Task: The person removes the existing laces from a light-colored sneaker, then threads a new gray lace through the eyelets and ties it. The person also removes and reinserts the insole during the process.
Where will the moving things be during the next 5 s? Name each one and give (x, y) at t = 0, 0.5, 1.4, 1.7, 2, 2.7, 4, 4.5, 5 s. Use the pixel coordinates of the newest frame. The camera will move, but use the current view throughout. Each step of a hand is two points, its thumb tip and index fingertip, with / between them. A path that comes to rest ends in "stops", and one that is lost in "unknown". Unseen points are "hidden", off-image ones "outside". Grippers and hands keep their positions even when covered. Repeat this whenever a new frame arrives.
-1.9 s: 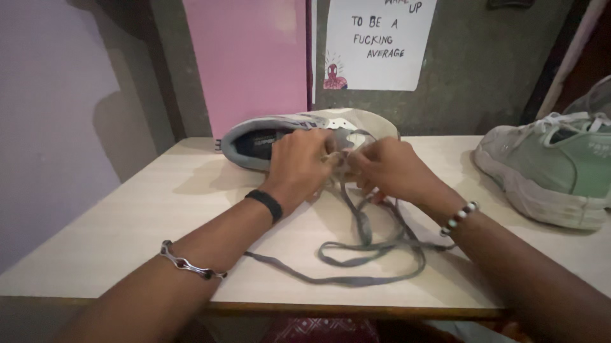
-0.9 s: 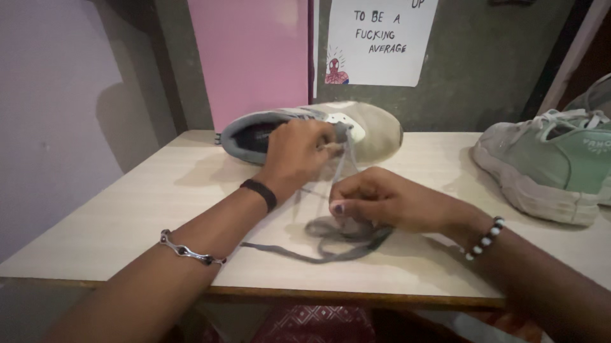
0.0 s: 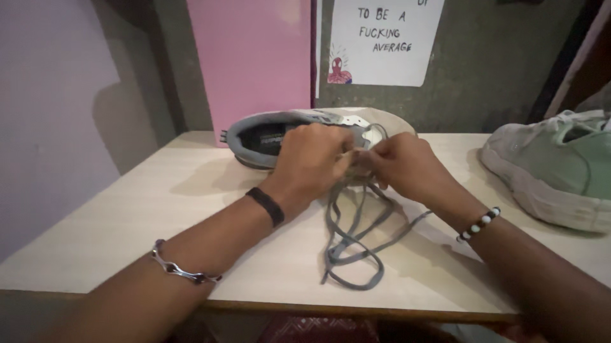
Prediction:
light gray sneaker: (320, 135) (309, 133) (312, 135) (311, 134) (311, 132) (326, 140) (318, 137) (317, 141) (336, 136)
gray shoelace: (353, 233) (345, 252) (352, 226) (348, 250) (357, 233) (366, 225) (442, 221) (442, 236) (442, 236)
left hand: (352, 155)/(347, 152) (336, 149)/(330, 143) (341, 157)/(336, 152) (341, 153)/(333, 147) (341, 150)/(332, 148) (358, 158)/(362, 129) (341, 135)/(341, 126) (330, 100)/(320, 83) (294, 112)/(291, 105)
right hand: (363, 155)/(370, 172) (365, 254)/(371, 270) (350, 171)/(359, 179) (344, 228)/(355, 234) (359, 231)/(382, 235) (372, 155)/(378, 165) (434, 156)/(426, 144) (355, 126)/(354, 126) (349, 142)/(338, 134)

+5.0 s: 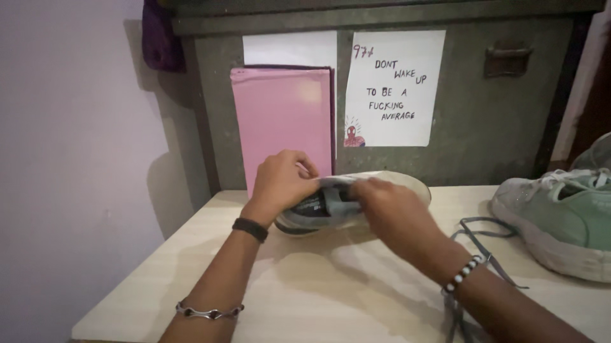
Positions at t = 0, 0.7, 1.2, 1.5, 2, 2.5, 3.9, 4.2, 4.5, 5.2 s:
light gray sneaker: (351, 200) (351, 201) (358, 202) (361, 203) (361, 205) (362, 206) (368, 210) stops
left hand: (315, 181)/(313, 175) (329, 176)/(326, 174) (327, 166)/(324, 170) (323, 162)/(324, 170) (315, 156)/(316, 184) (317, 154)/(315, 187) (318, 163)/(316, 187) (318, 164)/(316, 185) (318, 164)/(314, 185) (327, 165)/(317, 186)
right hand: (362, 206)/(352, 199) (366, 196)/(380, 195) (366, 207)/(351, 200) (348, 213)/(343, 210) (335, 213)/(317, 207) (333, 218)/(329, 210) (343, 229)/(327, 205) (341, 228)/(327, 204) (342, 225)/(326, 203) (343, 234)/(327, 205)

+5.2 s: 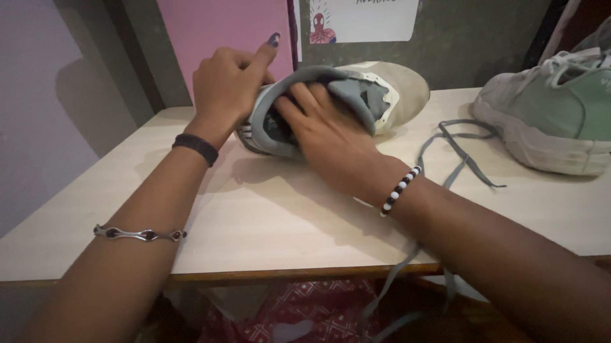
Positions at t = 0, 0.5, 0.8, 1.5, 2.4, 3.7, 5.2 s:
left hand: (276, 43)/(268, 81) (279, 45)/(271, 80) (304, 68)/(273, 79) (293, 102)/(284, 88) (296, 99)/(280, 90) (295, 100)/(283, 87) (287, 95)/(276, 87)
right hand: (303, 138)/(279, 101) (300, 146)/(304, 112) (297, 145)/(296, 93) (310, 139)/(324, 79) (321, 135)/(327, 83) (322, 133)/(326, 82) (316, 126)/(325, 81)

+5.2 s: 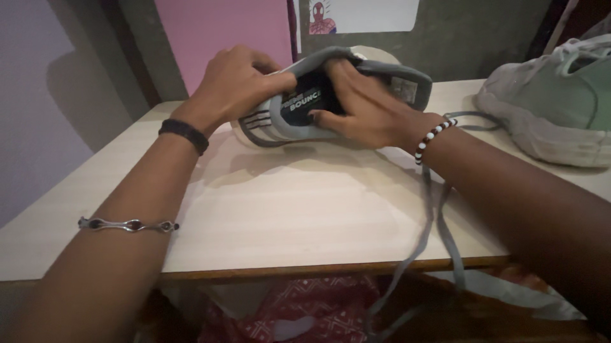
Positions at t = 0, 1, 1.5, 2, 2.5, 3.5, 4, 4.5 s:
light gray sneaker: (327, 99) (327, 100) (327, 95) (323, 90) (324, 90) (319, 90) (325, 86) (324, 88)
black and teal insole: (310, 101) (310, 101) (310, 101) (307, 89) (299, 82) (297, 85) (302, 80) (297, 80)
left hand: (286, 85)/(275, 77) (286, 87)/(275, 75) (285, 83)/(274, 77) (280, 73)/(272, 73) (272, 56)/(268, 72) (273, 61)/(273, 73) (273, 61)/(272, 54) (275, 59)/(277, 49)
right hand: (317, 117)/(326, 70) (314, 123)/(320, 80) (322, 94)/(325, 71) (312, 75)/(315, 66) (325, 87)/(320, 61) (320, 75)/(323, 61) (311, 79)/(304, 64) (294, 87)/(309, 65)

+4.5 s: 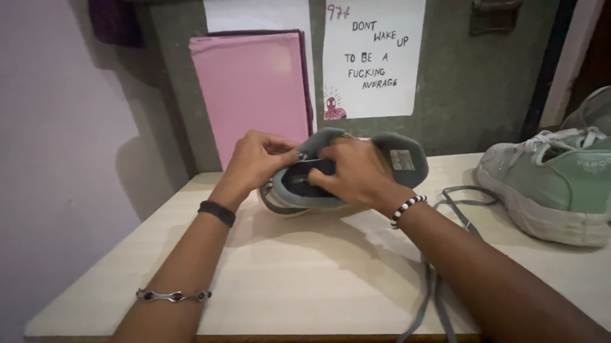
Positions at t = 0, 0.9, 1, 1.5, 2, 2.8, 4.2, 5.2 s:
light gray sneaker: (336, 175) (339, 181) (340, 183) (339, 189) (338, 191) (332, 193) (331, 195) (321, 197)
black and teal insole: (315, 177) (327, 169) (327, 169) (332, 165) (330, 163) (326, 165) (325, 160) (306, 155)
left hand: (298, 155)/(299, 146) (288, 154)/(300, 154) (288, 153)/(300, 157) (292, 135)/(302, 139) (314, 158)/(302, 156) (306, 153)/(296, 156) (315, 167)/(297, 173) (292, 138)/(299, 147)
right hand: (312, 176)/(324, 158) (335, 160)/(342, 152) (337, 161)/(344, 155) (342, 146)/(343, 158) (340, 157)/(347, 158) (322, 199)/(329, 181) (320, 223)/(321, 193) (317, 205)/(322, 181)

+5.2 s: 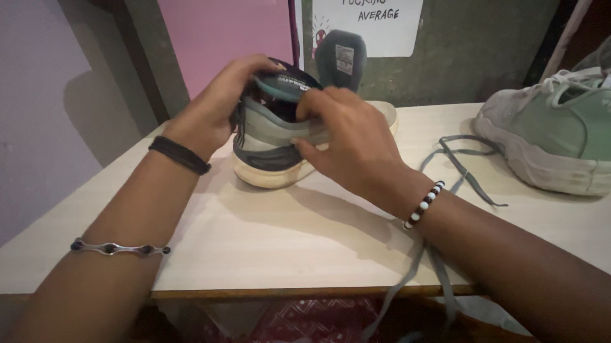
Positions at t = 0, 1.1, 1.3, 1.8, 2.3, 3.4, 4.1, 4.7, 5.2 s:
light gray sneaker: (305, 135) (303, 136) (304, 137) (326, 140) (336, 140) (346, 146) (329, 157) stops
black and teal insole: (288, 84) (309, 90) (317, 81) (344, 71) (345, 78) (364, 72) (349, 78) (352, 85) (359, 99)
pink shoebox: (229, 38) (229, 38) (229, 38) (229, 38) (229, 38) (165, 32) (174, 28) (168, 26) (168, 26)
left hand: (271, 62)/(279, 75) (293, 66)/(299, 89) (307, 78)/(300, 101) (328, 97)/(345, 80) (322, 140)/(327, 100) (220, 38)/(217, 29) (246, 42)/(221, 49) (326, 95)/(314, 68) (302, 97)/(296, 76)
right hand: (300, 144)/(306, 114) (336, 129)/(336, 94) (345, 118)/(336, 97) (351, 88)/(348, 84) (362, 91)/(353, 77) (399, 77)/(391, 47) (386, 79)/(376, 48) (372, 60)/(368, 83) (350, 103)/(372, 71)

